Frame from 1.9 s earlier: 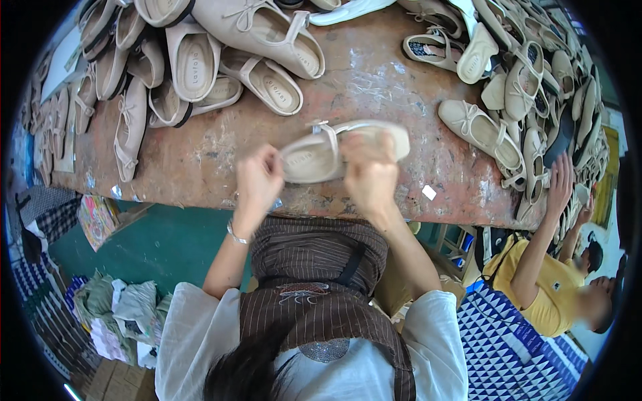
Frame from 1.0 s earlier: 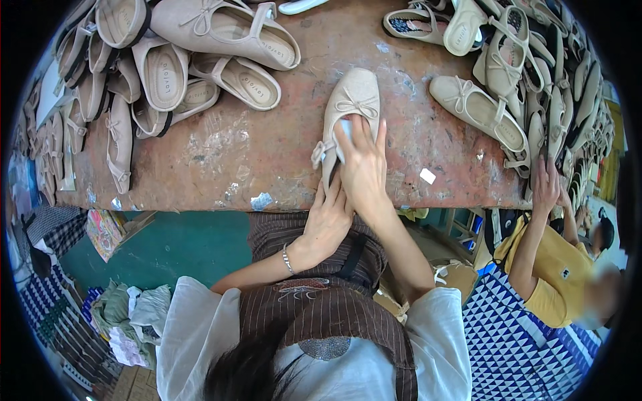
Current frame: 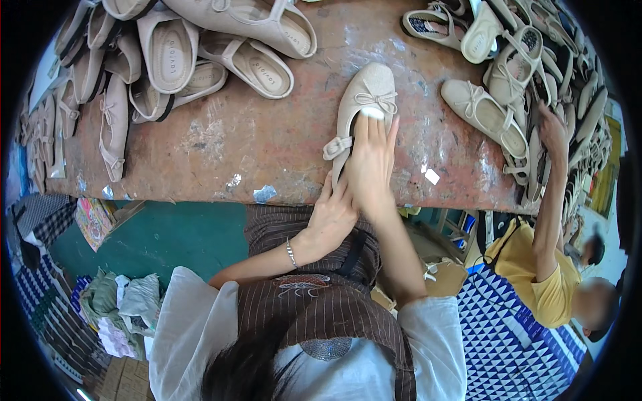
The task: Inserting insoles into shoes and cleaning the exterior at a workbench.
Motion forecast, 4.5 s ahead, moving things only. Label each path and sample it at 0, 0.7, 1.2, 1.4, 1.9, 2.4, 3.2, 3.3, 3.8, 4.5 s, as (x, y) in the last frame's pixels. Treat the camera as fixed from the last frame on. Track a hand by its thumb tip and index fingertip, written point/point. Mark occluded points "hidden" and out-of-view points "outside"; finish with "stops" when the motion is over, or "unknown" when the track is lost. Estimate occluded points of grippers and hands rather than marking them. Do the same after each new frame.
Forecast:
beige bow shoe: (363, 120) (361, 111) (388, 93) (385, 79) hidden hidden hidden hidden hidden hidden
beige bow shoe: (485, 117) (485, 117) (455, 116) (403, 111) hidden hidden hidden hidden hidden hidden
beige bow shoe: hidden hidden outside outside outside outside outside outside outside (343, 161)
beige and white insole: (369, 120) (374, 109) (377, 101) (372, 88) hidden hidden hidden hidden hidden hidden
beige and white insole: (480, 33) (480, 33) (480, 33) (480, 33) (481, 29) (526, 69) (516, 177) (497, 198) (425, 198) (435, 184)
beige and white insole: hidden hidden hidden hidden hidden (472, 6) (389, 87) (375, 65) stops
left hand: (352, 209)/(357, 186) (362, 212)/(360, 166) (417, 157)/(399, 111) (407, 144)/(381, 108) unknown
right hand: (354, 142)/(362, 115) (352, 120)/(349, 113) (483, 147)/(482, 144) (415, 155)/(414, 154) (482, 46)/(477, 23) (509, 75)/(521, 66) (529, 180)/(532, 172) (511, 184)/(516, 170) (420, 190)/(409, 164) (427, 200)/(440, 175)

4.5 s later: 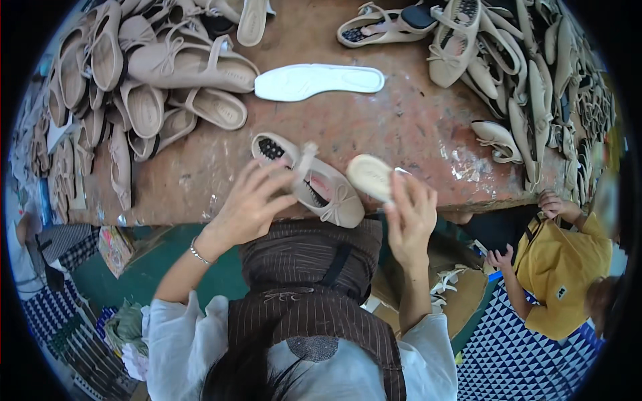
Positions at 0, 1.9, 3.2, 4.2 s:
beige bow shoe: (309, 180) (331, 164) (336, 139) (80, 48)
beige and white insole: (386, 183) (324, 161) hidden hidden
beige and white insole: (319, 81) (319, 81) (319, 81) (324, 106)
left hand: (272, 206)/(285, 196) (277, 191)/(272, 196) (330, 219)/(330, 195) (82, 58)/(77, 47)
right hand: (390, 203)/(397, 174) (348, 164)/(347, 144) (330, 145)/(335, 126) (340, 133)/(336, 93)

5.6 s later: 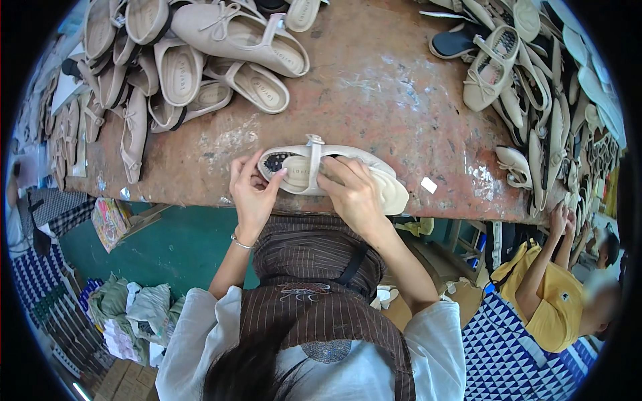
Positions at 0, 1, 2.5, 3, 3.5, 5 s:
beige bow shoe: (326, 168) (333, 166) (358, 138) (362, 140) (361, 135) hidden
beige and white insole: (343, 182) (342, 169) hidden hidden hidden hidden
beige and white insole: (304, 12) (304, 12) (304, 12) (304, 12) (304, 12) (388, 103)
beige and white insole: outside outside outside outside outside (432, 131)
left hand: (280, 171)/(261, 150) (273, 156)/(272, 152) (351, 213)/(351, 185) (353, 211)/(356, 186) (362, 209)/(357, 177) (442, 100)/(435, 102)
right hand: (332, 189)/(324, 176) (317, 196)/(314, 175) (357, 146)/(362, 132) (356, 152)/(363, 133) (359, 138)/(363, 140) (508, 170)/(512, 160)

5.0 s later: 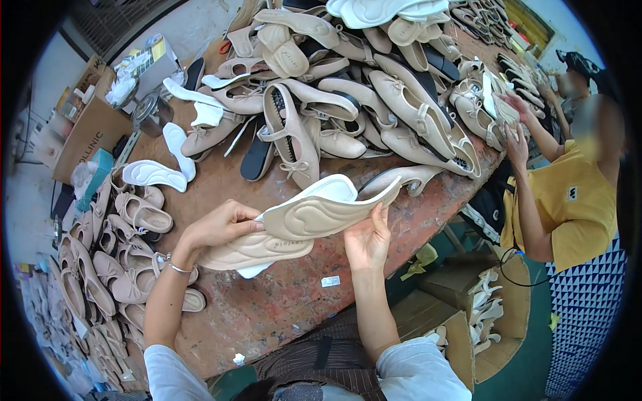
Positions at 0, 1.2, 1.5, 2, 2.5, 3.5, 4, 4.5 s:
beige bow shoe: (321, 101) (318, 97) (313, 128) (252, 308) (237, 319) (237, 317) (246, 307) (244, 296)
beige and white insole: (256, 250) (182, 235) stops
beige and white insole: (329, 214) (365, 290) (376, 291) (332, 273) (294, 297) (295, 291) (297, 269) (298, 282)
left hand: (263, 231)/(267, 230) (317, 85)/(318, 94) (312, 129)/(303, 108) (238, 333)/(238, 314) (240, 322)/(221, 314) (230, 314)/(228, 312) (264, 330)/(262, 333) (312, 335)/(298, 314)
right hand: (380, 204)/(383, 184) (373, 264)/(353, 259) (399, 267)/(371, 261) (328, 298)/(317, 281) (263, 318)/(256, 316) (269, 320)/(246, 319) (258, 265)/(253, 240) (277, 301)/(262, 286)

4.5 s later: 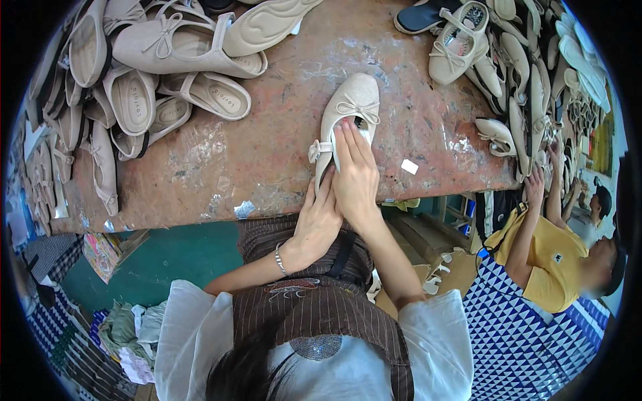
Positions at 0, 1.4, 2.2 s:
beige and white insole: (269, 24) (269, 24) (311, 4)
left hand: (340, 212)/(342, 182) (349, 205)/(349, 172) (118, 15)/(113, 2)
right hand: (344, 156)/(343, 129) (350, 124)/(354, 126) (277, 25)/(311, 14)

